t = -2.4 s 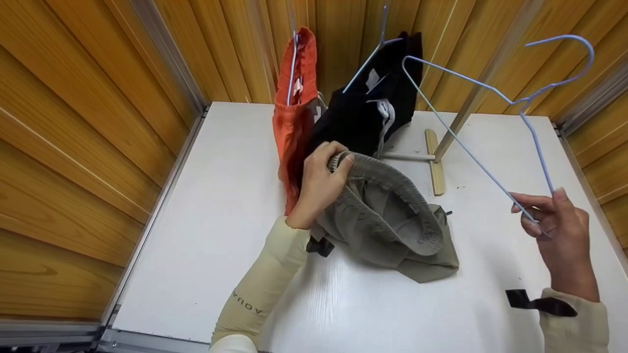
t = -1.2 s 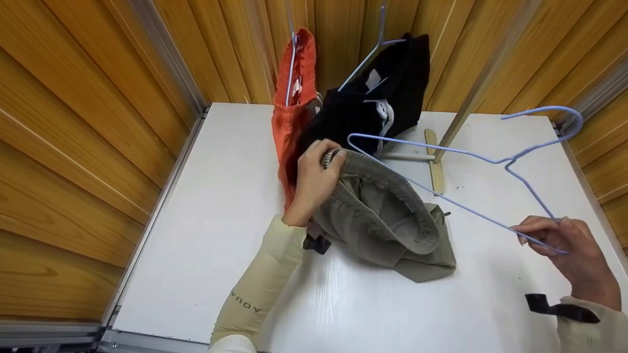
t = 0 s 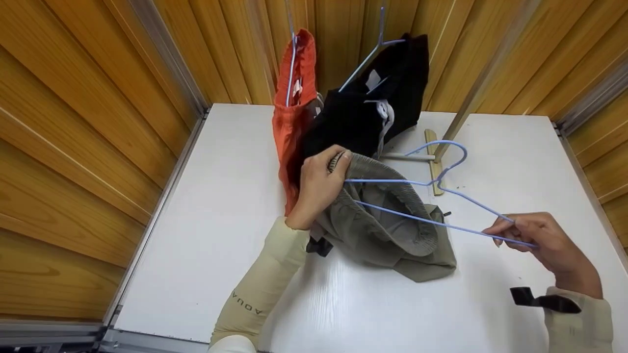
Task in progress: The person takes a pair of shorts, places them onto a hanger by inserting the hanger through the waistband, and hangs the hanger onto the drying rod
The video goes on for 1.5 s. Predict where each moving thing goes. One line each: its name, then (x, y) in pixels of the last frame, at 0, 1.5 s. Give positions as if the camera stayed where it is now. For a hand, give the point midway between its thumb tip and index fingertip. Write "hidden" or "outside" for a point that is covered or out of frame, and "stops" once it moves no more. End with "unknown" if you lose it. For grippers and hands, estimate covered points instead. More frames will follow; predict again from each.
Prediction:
light blue wire hanger: (432, 204) (396, 202)
left hand: (356, 159) (372, 168)
right hand: (509, 231) (475, 226)

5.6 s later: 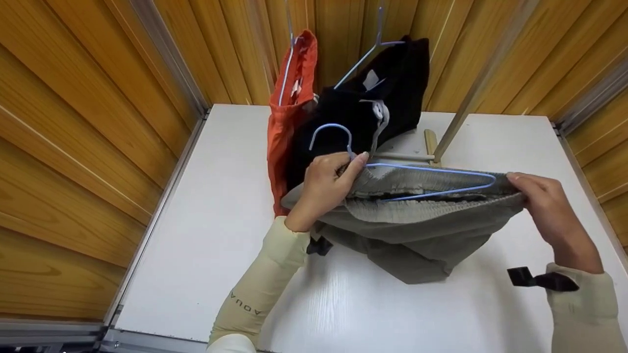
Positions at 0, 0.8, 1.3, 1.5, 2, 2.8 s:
olive-gray shorts: (408, 218) (397, 218) (391, 219) stops
light blue wire hanger: (371, 185) (377, 193) (380, 195) (381, 196) (379, 196) (385, 191)
left hand: (359, 172) (370, 181) (375, 184) (377, 184) (372, 179) (375, 178)
right hand: (509, 186) (478, 174) (444, 173) (437, 172) (422, 192) (440, 188)

